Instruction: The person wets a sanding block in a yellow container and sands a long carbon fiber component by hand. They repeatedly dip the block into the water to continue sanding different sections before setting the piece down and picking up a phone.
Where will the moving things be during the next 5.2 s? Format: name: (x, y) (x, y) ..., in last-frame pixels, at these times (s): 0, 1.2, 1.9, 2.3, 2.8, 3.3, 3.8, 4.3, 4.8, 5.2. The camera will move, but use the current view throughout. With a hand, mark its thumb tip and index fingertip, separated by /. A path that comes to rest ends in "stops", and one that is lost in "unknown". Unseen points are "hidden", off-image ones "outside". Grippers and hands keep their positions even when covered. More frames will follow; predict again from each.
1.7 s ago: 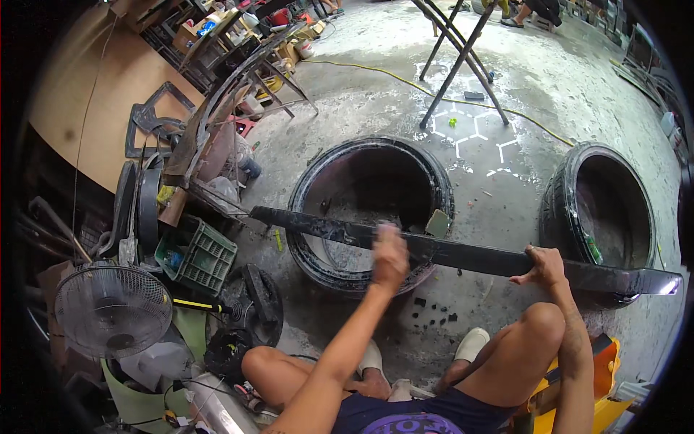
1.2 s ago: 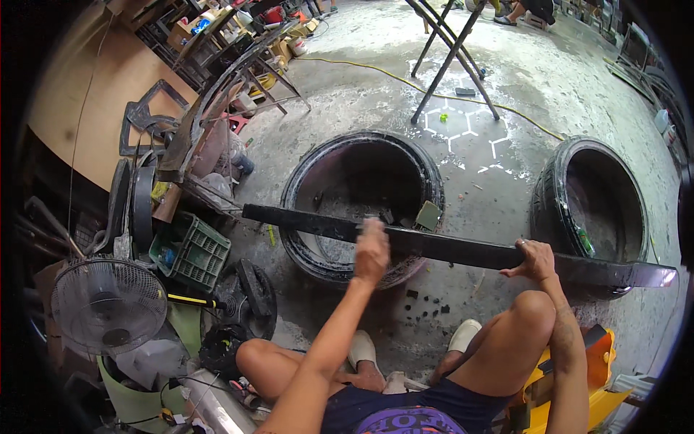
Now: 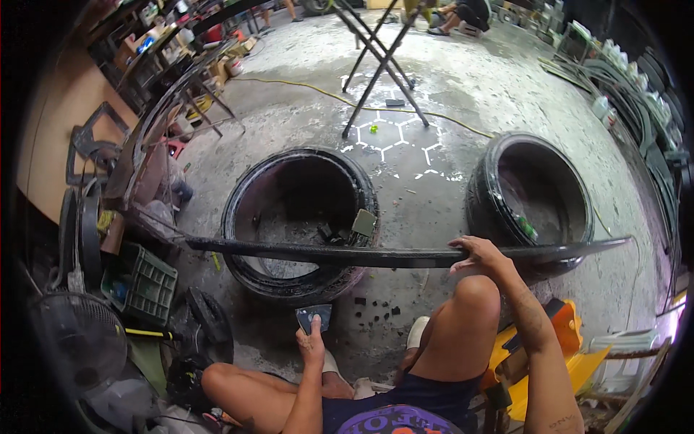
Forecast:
dark sandpaper sheet: (313, 318) (340, 306) (349, 307) (334, 301) (528, 290) (517, 314) (519, 318) (513, 312) (524, 257) (378, 220)
flat gray-green sanding pad: (364, 222) (386, 197) (420, 181) (561, 320) hidden hidden hidden hidden hidden hidden
small pale sanding block: hidden hidden hidden hidden hidden hidden hidden (520, 321) (545, 262) (415, 207)
left hand: (314, 315)/(315, 318) (338, 305)/(344, 310) (352, 308)/(344, 317) (329, 300)/(326, 296) (526, 280)/(526, 278) (520, 309)/(516, 311) (521, 309)/(516, 311) (516, 302)/(520, 315) (522, 245)/(526, 250) (358, 212)/(363, 216)
right hand: (452, 271)/(452, 245) (388, 200)/(393, 194) (408, 186)/(424, 173) (567, 309)/(562, 313) (487, 327)/(483, 329) (516, 359)/(525, 356) (526, 346)/(522, 346) (523, 312)/(517, 316) (539, 265)/(538, 258) (403, 221)/(402, 218)

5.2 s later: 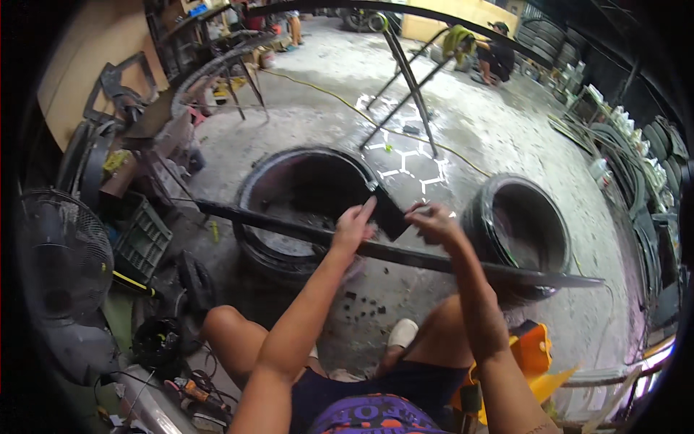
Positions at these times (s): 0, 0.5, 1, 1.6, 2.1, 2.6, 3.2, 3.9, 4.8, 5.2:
dark sandpaper sheet: (388, 215) (340, 256) (339, 249) (332, 270) (334, 276) (329, 274) (325, 273) (335, 261) (349, 252) (334, 261)
small pale sanding block: (421, 209) (356, 259) (356, 272) (319, 249) (326, 256) (325, 260) (330, 257) (336, 253) (348, 243) (328, 252)
left hand: (375, 204)/(375, 211) (358, 275)/(346, 263) (355, 290)/(350, 274) (317, 256)/(322, 252) (316, 254)/(330, 252) (308, 255)/(333, 254) (311, 253)/(330, 258) (325, 254)/(324, 249) (334, 241)/(342, 244) (315, 241)/(325, 248)
right hand: (409, 219)/(408, 218) (349, 250)/(350, 248) (353, 251)/(353, 249) (347, 262)/(346, 260) (339, 261)/(340, 264) (338, 262)/(333, 258) (332, 262)/(333, 257) (329, 275)/(337, 246) (345, 266)/(356, 232) (333, 277)/(339, 233)

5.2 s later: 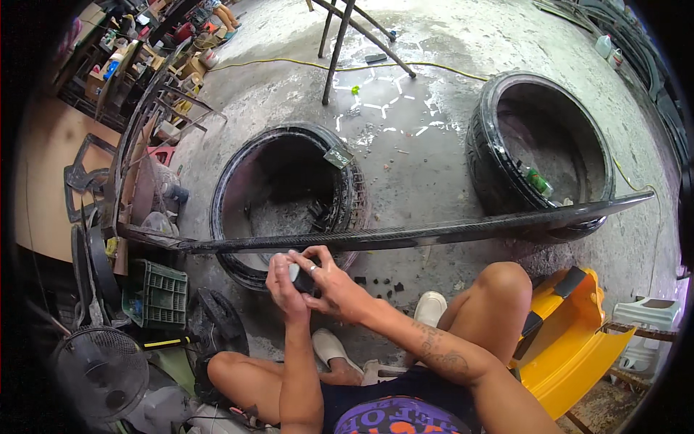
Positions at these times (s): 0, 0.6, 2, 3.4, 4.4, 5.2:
long black carbon fiber strip: (412, 235) (418, 233) (384, 237) (403, 235) (410, 229) (396, 233)
left hand: (276, 262)/(294, 261) (333, 218)/(331, 223) (254, 223)/(255, 230) (288, 215)/(287, 221) (285, 219)/(284, 224) (429, 225)/(421, 229)
right hand: (305, 299)/(291, 250) (493, 244)/(493, 215) (490, 235)/(489, 215) (497, 236)/(495, 214) (486, 228)/(484, 210) (488, 235)/(479, 211)

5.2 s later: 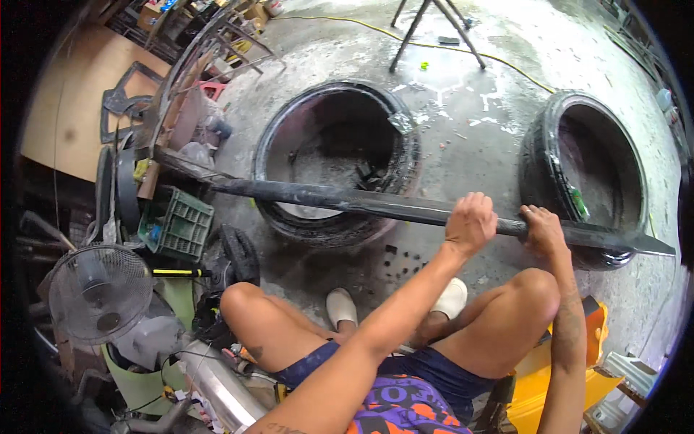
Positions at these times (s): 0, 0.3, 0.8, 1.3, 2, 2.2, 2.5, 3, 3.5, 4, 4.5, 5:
long black carbon fiber strip: (434, 213) (433, 214) (417, 213) (431, 210) (436, 203) (410, 200) (444, 203) (441, 200) (462, 230) (429, 227) (424, 230) (397, 221)
left hand: (477, 210)/(469, 213) (387, 187)/(381, 194) (378, 187)/(374, 193) (398, 190)/(392, 194) (403, 169)/(398, 173) (452, 187)/(444, 189) (419, 173)/(413, 178) (392, 165)/(386, 169) (443, 212)/(437, 215) (478, 220)/(469, 223) (488, 225)/(481, 229) (432, 213)/(424, 219)
right hand: (525, 239)/(524, 212) (528, 238)/(527, 214) (533, 233)/(533, 215) (530, 233)/(533, 215) (522, 230)/(530, 208) (515, 229)/(523, 208) (517, 228)/(524, 205) (518, 225)/(526, 205) (527, 253)/(525, 224) (518, 258)/(517, 229) (519, 254)/(517, 229) (531, 254)/(529, 230)

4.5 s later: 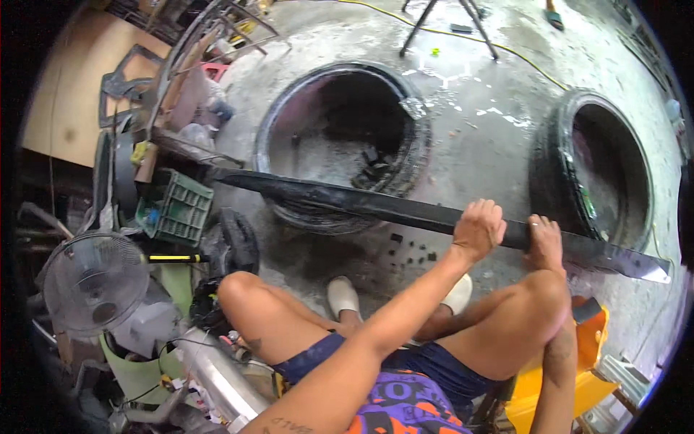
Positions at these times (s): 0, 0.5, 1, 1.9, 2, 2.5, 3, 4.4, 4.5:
long black carbon fiber strip: (434, 218) (406, 207) (426, 209) (412, 203) (402, 202) (405, 200) (429, 208) (481, 221) (483, 219)
left hand: (502, 218)/(494, 222) (445, 202)/(437, 207) (382, 184)/(378, 189) (361, 175)/(355, 180) (275, 165)/(277, 174) (253, 162)/(256, 171) (291, 165)/(291, 173) (415, 182)/(403, 190) (430, 185)/(418, 194)
right hand: (529, 251)/(529, 225) (541, 252)/(541, 227) (549, 248)/(549, 220) (552, 252)/(551, 220) (546, 247)/(544, 215) (547, 246)/(547, 214) (548, 247)/(547, 217) (531, 241)/(530, 217) (531, 241)/(530, 215)

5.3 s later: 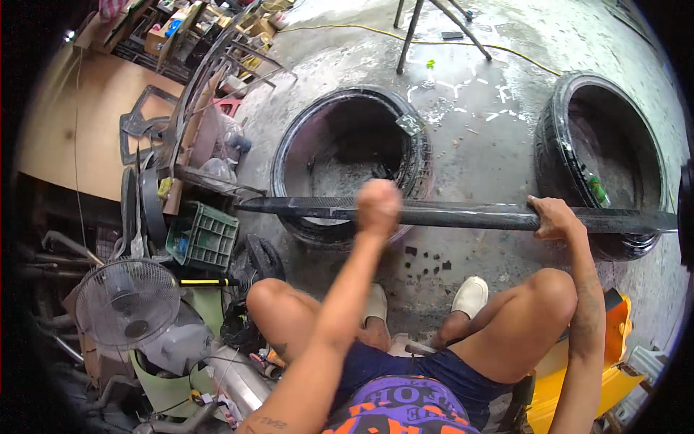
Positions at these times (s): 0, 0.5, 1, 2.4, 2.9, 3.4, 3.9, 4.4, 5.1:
long black carbon fiber strip: (455, 215) (433, 208) (456, 201) hidden hidden (361, 171) (363, 163) (365, 157) (369, 155)
left hand: (394, 188)/(389, 197) (325, 184)/(325, 193) (369, 168)/(370, 177) (348, 373)/(348, 361) (283, 369)/(283, 353) (233, 418)/(216, 425) (350, 386)/(341, 368) (265, 395)/(256, 393) (247, 412)/(221, 415)
right hand: (538, 232)/(530, 203) (536, 223)/(527, 195) (528, 220)/(535, 195) unknown

